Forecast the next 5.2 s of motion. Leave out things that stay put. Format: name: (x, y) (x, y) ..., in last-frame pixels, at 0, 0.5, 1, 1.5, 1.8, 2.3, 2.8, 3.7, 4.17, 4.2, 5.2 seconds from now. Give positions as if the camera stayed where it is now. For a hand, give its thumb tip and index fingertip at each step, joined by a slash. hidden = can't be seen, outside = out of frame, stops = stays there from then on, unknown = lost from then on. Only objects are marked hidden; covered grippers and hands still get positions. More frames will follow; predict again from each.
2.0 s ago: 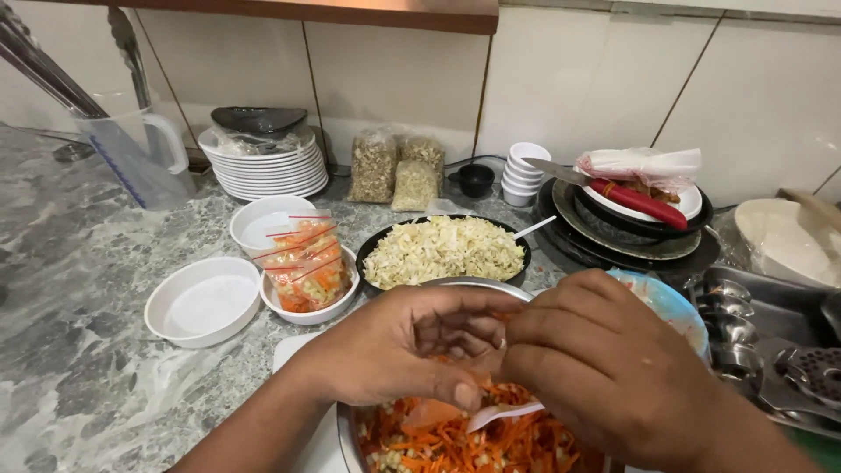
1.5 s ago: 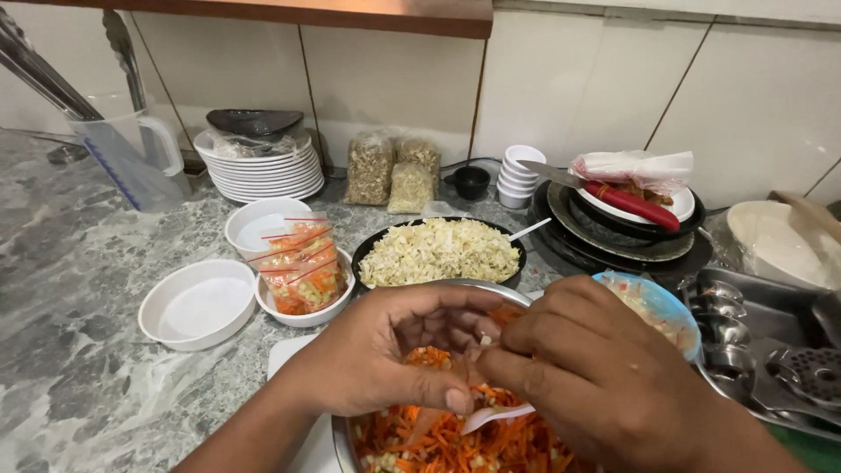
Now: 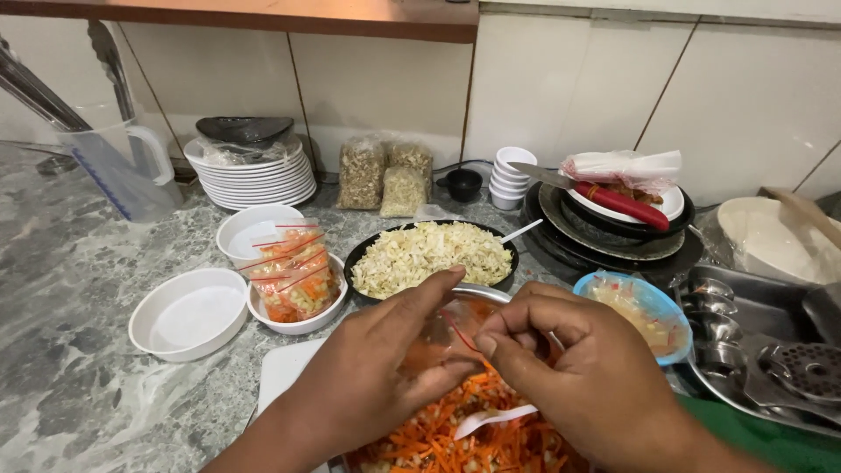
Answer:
small clear zip bag with red seal: (447, 339) (488, 347) (452, 350) (459, 354) (450, 355) (449, 352) (444, 358) (425, 334) (422, 325) stops
white plastic spoon: (506, 415) (506, 415) (506, 415) (506, 415) (506, 415) (506, 415) (506, 415) (465, 447) (471, 393) stops
left hand: (471, 375)/(460, 274) (474, 359)/(468, 294) (481, 382)/(469, 297) (484, 386)/(476, 332) (481, 383)/(469, 329) (469, 379)/(476, 320) (467, 382)/(467, 319) (447, 360)/(449, 295) (446, 347)/(452, 292) (446, 347)/(454, 295) (448, 344)/(452, 311)
right hand: (484, 341)/(482, 348) (523, 332)/(515, 339) (489, 358)/(453, 340) (474, 361)/(467, 358) (482, 375)/(461, 357) (488, 363)/(468, 334) (477, 378)/(460, 346) (494, 437)/(522, 440) (505, 393)/(513, 395) (502, 387)/(509, 391) (490, 384)/(517, 389)

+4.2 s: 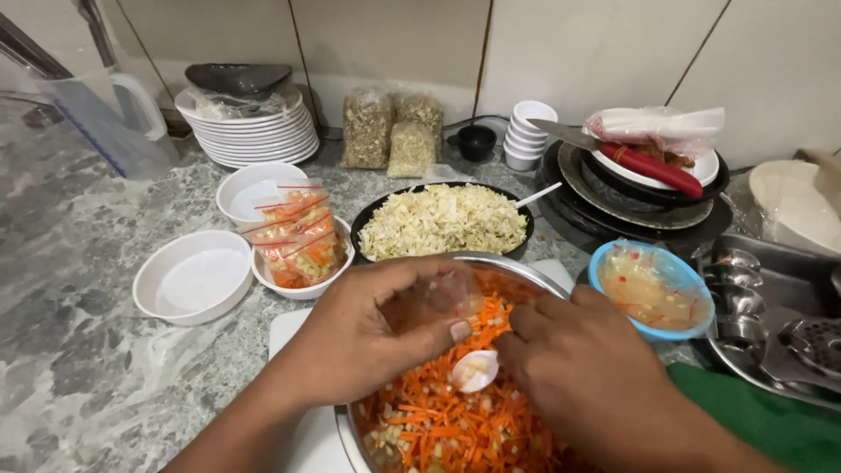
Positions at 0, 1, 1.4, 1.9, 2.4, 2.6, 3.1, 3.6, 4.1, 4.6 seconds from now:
small clear zip bag with red seal: (436, 302) (434, 305) (438, 301) (435, 305) (449, 331) (446, 336) (452, 347) (446, 347) (447, 348) (431, 298)
white plastic spoon: (485, 367) (482, 364) (509, 340) (486, 359) (551, 310) (502, 318) (477, 326) (471, 331) (468, 333) (546, 312)
left hand: (462, 328)/(470, 271) (464, 324)/(467, 287) (462, 327)/(464, 291) (460, 328)/(461, 287) (471, 372)/(470, 289) (475, 373)/(474, 299) (469, 378)/(476, 298) (470, 359)/(472, 306) (472, 354)/(468, 326) (459, 331)/(452, 257)
right hand: (515, 363)/(522, 365) (503, 359)/(530, 365) (538, 326)/(570, 335) (514, 350)/(526, 350) (585, 310)/(593, 306) (533, 320)/(553, 323) (500, 330)/(521, 329) (496, 340)/(520, 338) (535, 347)/(509, 322) (612, 320)/(611, 320)

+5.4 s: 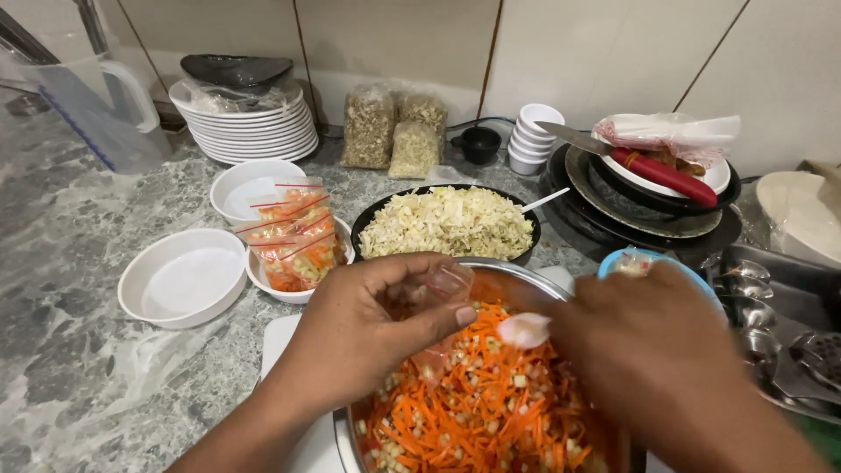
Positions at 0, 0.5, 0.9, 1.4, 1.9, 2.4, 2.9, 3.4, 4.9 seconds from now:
small clear zip bag with red seal: (435, 297) (438, 294) (430, 281) (438, 300) (459, 335) (465, 359) (467, 356) (463, 357) (453, 353)
white plastic spoon: (535, 328) (496, 364) (492, 383) (565, 344) (560, 325) (496, 348) (485, 347) (485, 341) (493, 326)
left hand: (468, 318)/(462, 262) (467, 315)/(458, 263) (453, 297)/(458, 249) (465, 337)/(459, 260) (486, 378)/(478, 289) (488, 401)/(491, 331) (483, 376)/(495, 329) (471, 383)/(489, 321) (468, 373)/(498, 299)
right hand: (575, 346)/(579, 344) (520, 363)/(545, 364) (501, 373)/(531, 379) (594, 329)/(622, 339) (594, 315)/(625, 324) (532, 339)/(567, 348) (502, 352)/(523, 337) (523, 336)/(520, 331) (514, 322)/(551, 328)

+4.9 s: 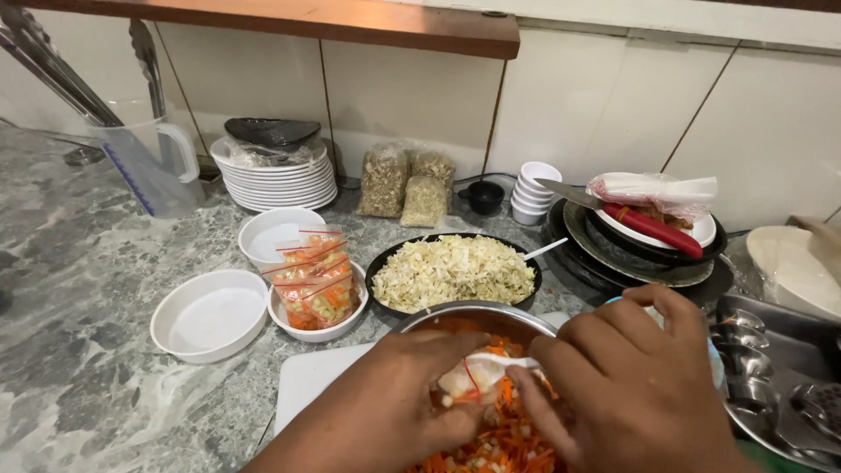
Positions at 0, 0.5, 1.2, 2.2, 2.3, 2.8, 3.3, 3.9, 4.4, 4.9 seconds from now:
small clear zip bag with red seal: (461, 388) (470, 406) (475, 395) (516, 385) (519, 382) (473, 380) (476, 378) (472, 386) (478, 394) (481, 394)
white plastic spoon: (497, 363) (519, 373) (559, 350) (574, 387) (577, 388) (555, 419) (557, 386) (546, 352) (551, 352) (547, 359)
left hand: (475, 406)/(501, 339) (487, 441)/(501, 383) (488, 426)/(495, 338) (503, 451)/(470, 305) (505, 442)/(476, 308) (495, 416)/(481, 386) (487, 410)/(489, 374) (504, 423)/(503, 335) (502, 435)/(499, 378) (499, 430)/(492, 376)
right hand: (515, 359)/(548, 365) (488, 373)/(578, 363) (559, 377)/(574, 339) (547, 375)/(542, 370) (553, 376)/(542, 368) (514, 406)/(506, 386) (504, 394)/(498, 365) (548, 367)/(556, 360) (516, 390)/(570, 369) (534, 378)/(575, 386)

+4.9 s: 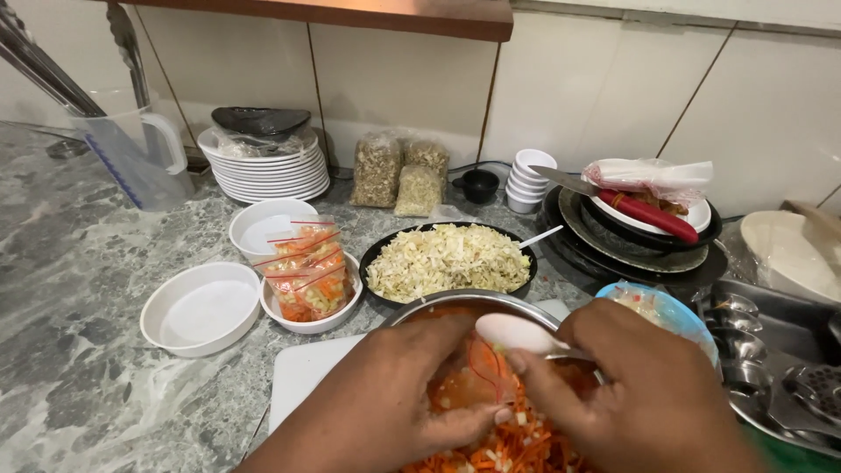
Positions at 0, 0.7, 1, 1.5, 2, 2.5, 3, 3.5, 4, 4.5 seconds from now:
small clear zip bag with red seal: (476, 377) (472, 382) (468, 374) (465, 381) (456, 377) (514, 389) (471, 375) (464, 373) (437, 340) (433, 322)
white plastic spoon: (541, 342) (535, 353) (556, 359) (542, 364) (514, 377) (553, 364) (536, 387) (531, 397) (532, 326) (497, 390)
left hand: (494, 412)/(486, 359) (485, 411)/(502, 351) (496, 402)/(465, 371) (495, 409)/(492, 357) (479, 415)/(483, 370) (451, 358)/(454, 283) (473, 407)/(481, 367) (490, 428)/(486, 372) (474, 375)/(468, 314) (459, 350)/(458, 293)
right hand: (529, 361)/(570, 368) (514, 376)/(557, 373) (556, 384)/(572, 357) (553, 391)/(553, 351) (509, 398)/(494, 368) (558, 360)/(534, 354) (513, 395)/(488, 369) (532, 399)/(502, 387) (554, 352)/(520, 346) (543, 404)/(503, 385)

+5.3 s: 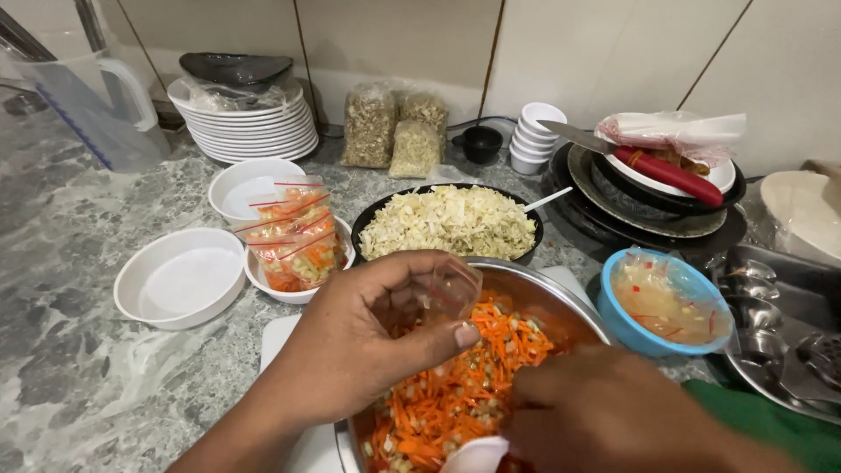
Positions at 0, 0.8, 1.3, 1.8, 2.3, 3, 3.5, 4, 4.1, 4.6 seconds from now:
small clear zip bag with red seal: (436, 302) (444, 308) (444, 314) (467, 351) (469, 363) (472, 362) (469, 357) (470, 350) (471, 346) (467, 357)
white plastic spoon: (486, 452) (505, 408) (528, 390) (580, 345) (511, 356) (498, 349) (508, 336) (546, 308) (560, 298) (527, 337)
left hand: (469, 334)/(469, 272) (477, 346)/(477, 286) (476, 355)/(470, 284) (487, 397)/(483, 316) (495, 406)/(501, 338) (488, 395)/(494, 329) (483, 382)/(485, 347) (485, 374)/(480, 309) (484, 374)/(479, 304) (485, 376)/(490, 313)
right hand: (510, 460)/(527, 437) (504, 412)/(551, 419) (556, 385)/(562, 389) (616, 342)/(603, 335) (543, 363)/(552, 356) (561, 347)/(543, 343) (553, 320)/(547, 335) (581, 302)/(600, 325) (611, 305)/(614, 307) (540, 323)/(592, 357)

